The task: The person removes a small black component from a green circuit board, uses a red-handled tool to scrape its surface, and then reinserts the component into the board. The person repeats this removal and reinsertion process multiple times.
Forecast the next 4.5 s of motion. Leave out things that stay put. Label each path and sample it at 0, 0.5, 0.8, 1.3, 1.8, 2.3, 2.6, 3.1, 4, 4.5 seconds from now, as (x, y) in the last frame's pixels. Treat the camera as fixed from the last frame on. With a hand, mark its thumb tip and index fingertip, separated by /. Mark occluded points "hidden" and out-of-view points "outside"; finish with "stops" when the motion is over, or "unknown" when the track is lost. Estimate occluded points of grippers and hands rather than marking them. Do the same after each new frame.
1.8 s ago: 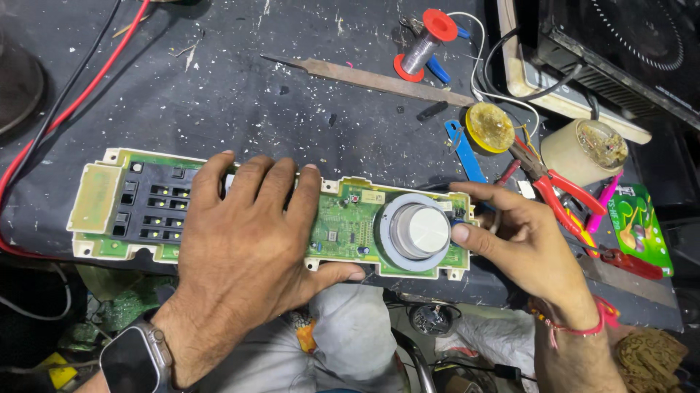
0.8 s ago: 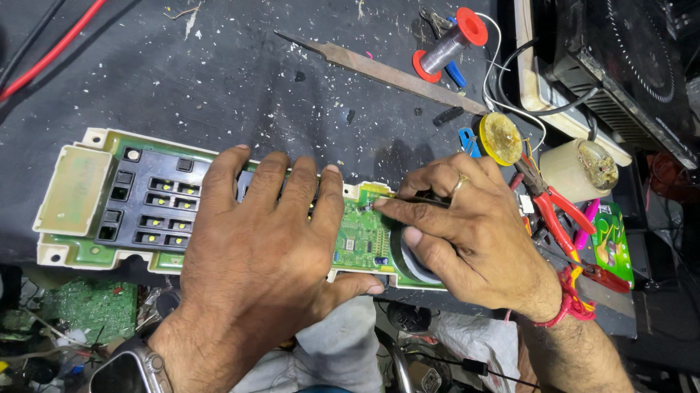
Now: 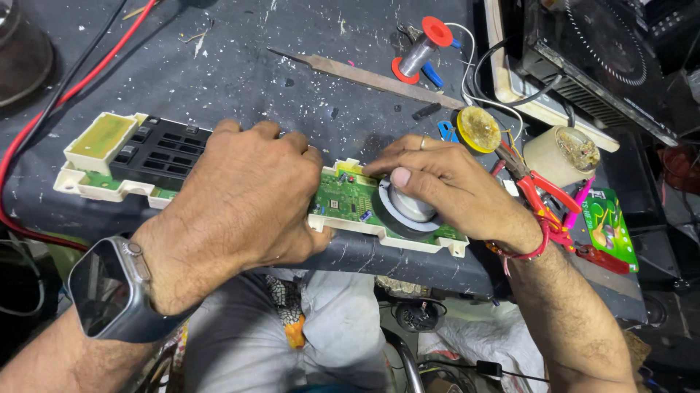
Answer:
green circuit board with silver knob: (268, 188) (273, 190) (269, 190) (262, 180) (255, 178) (250, 171) (252, 172) (249, 169) (243, 172) (243, 172)
small black component: (397, 108) (397, 108) (397, 108) (395, 104) (354, 167) (342, 165) (341, 166) (343, 164) (345, 169) (341, 169)
left hand: (312, 230)/(290, 179) (314, 230)/(304, 158) (326, 268)/(306, 155) (329, 266)/(305, 152) (332, 256)/(299, 153) (329, 252)/(291, 154) (330, 256)/(292, 156) (327, 250)/(295, 151) (243, 197)/(184, 60) (123, 228)/(92, 223)
right hand: (394, 178)/(369, 173) (397, 272)/(391, 157) (452, 119)/(444, 108) (401, 115)/(399, 100) (364, 170)/(363, 162) (354, 170)/(348, 158) (354, 170)/(352, 158) (357, 173)/(356, 162) (359, 180)/(358, 165) (347, 181)/(347, 162)

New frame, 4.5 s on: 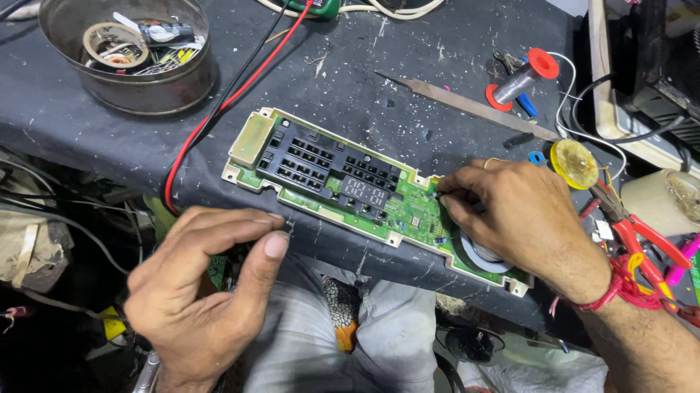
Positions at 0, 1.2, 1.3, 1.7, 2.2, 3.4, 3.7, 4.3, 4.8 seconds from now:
green circuit board with silver knob: (370, 196) (382, 183) (383, 182) (382, 191) (387, 196) (417, 196) (426, 200) (388, 192) (372, 188)
small black component: (437, 194) (442, 196) (442, 196) (443, 197) (444, 202) (574, 192) (541, 193) (462, 200) (457, 194)
left hand: (278, 229)/(261, 223) (404, 235)/(398, 168) (411, 237)/(401, 167) (405, 244)/(392, 184) (403, 238)/(394, 181) (418, 233)/(421, 207) (445, 225)/(449, 210) (442, 248)/(422, 215) (442, 241)/(418, 214)
right hand: (442, 206)/(443, 188) (448, 208)/(452, 192) (448, 209)/(451, 192) (449, 209)/(456, 197) (451, 213)/(462, 201) (580, 201)/(581, 196) (550, 197)/(540, 192) (464, 207)/(472, 199) (462, 204)/(467, 192)

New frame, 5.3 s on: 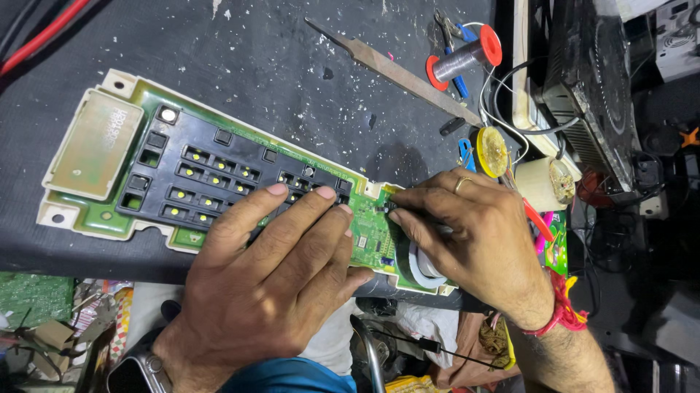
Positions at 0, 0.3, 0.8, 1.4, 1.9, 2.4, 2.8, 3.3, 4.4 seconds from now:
left hand: (367, 274)/(342, 242) (365, 276)/(345, 238) (365, 270)/(346, 234) (369, 265)/(350, 234) (366, 271)/(347, 236) (365, 271)/(346, 236) (366, 271)/(343, 235) (361, 275)/(343, 239) (379, 218)/(384, 204)

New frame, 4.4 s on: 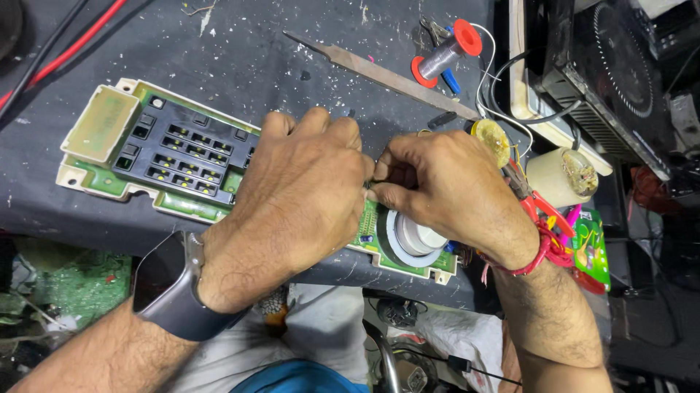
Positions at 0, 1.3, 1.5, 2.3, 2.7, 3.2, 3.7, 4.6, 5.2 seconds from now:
small black component: (369, 184) (376, 190) (376, 191) (375, 191) (375, 191) (375, 192) (374, 191) (383, 187) (388, 185)
left hand: (355, 194)/(361, 183) (368, 201)/(361, 181) (369, 199)/(363, 182) (367, 199)/(360, 186) (368, 201)/(359, 189) (366, 204)/(358, 188) (370, 199)/(364, 178) (373, 200)/(376, 184) (372, 195)/(377, 181)
right hand: (374, 194)/(390, 179) (415, 211)/(386, 195) (414, 211)/(386, 197) (410, 216)/(384, 197) (409, 215)/(386, 196) (411, 218)/(385, 197) (412, 214)/(388, 194) (417, 203)/(394, 194) (417, 204)/(397, 199)

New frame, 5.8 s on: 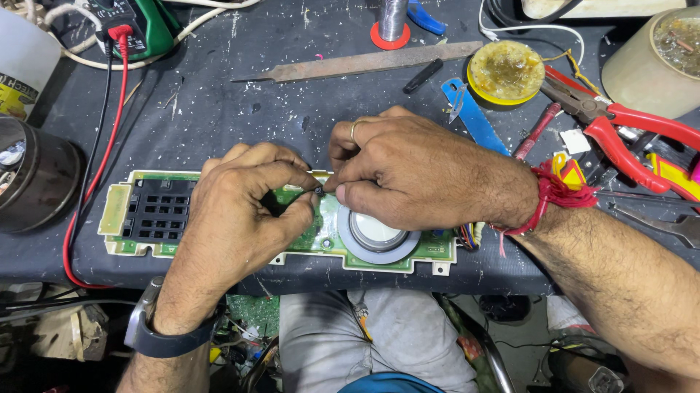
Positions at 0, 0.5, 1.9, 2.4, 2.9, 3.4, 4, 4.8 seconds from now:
left hand: (310, 206)/(312, 188) (309, 207)/(314, 191) (307, 210)/(309, 190) (309, 209)/(311, 189) (310, 207)/(312, 191) (311, 209)/(310, 193) (309, 214)/(305, 193) (306, 214)/(299, 197)
right hand: (342, 199)/(339, 196) (353, 188)/(344, 184) (350, 200)/(322, 192) (350, 199)/(326, 189) (343, 175)/(330, 169) (347, 179)/(332, 166) (344, 197)/(319, 194) (347, 194)/(318, 189)

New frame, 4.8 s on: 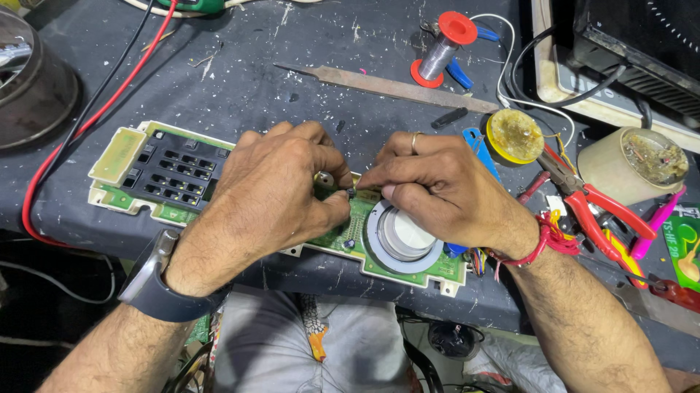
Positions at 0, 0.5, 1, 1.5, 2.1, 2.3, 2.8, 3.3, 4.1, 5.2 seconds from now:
left hand: (339, 204)/(334, 188) (341, 203)/(335, 186) (341, 205)/(338, 185) (341, 204)/(336, 188) (343, 209)/(342, 188) (353, 203)/(345, 188) (351, 204)/(342, 185) (346, 206)/(347, 178) (345, 207)/(348, 177) (336, 204)/(339, 184)
right hand: (393, 193)/(365, 182) (390, 199)/(360, 190) (388, 202)/(359, 190) (393, 203)/(363, 196) (380, 194)/(364, 187) (380, 194)/(366, 188) (382, 196)/(370, 188) (386, 195)/(361, 183) (392, 201)/(362, 188) (391, 202)/(363, 189)

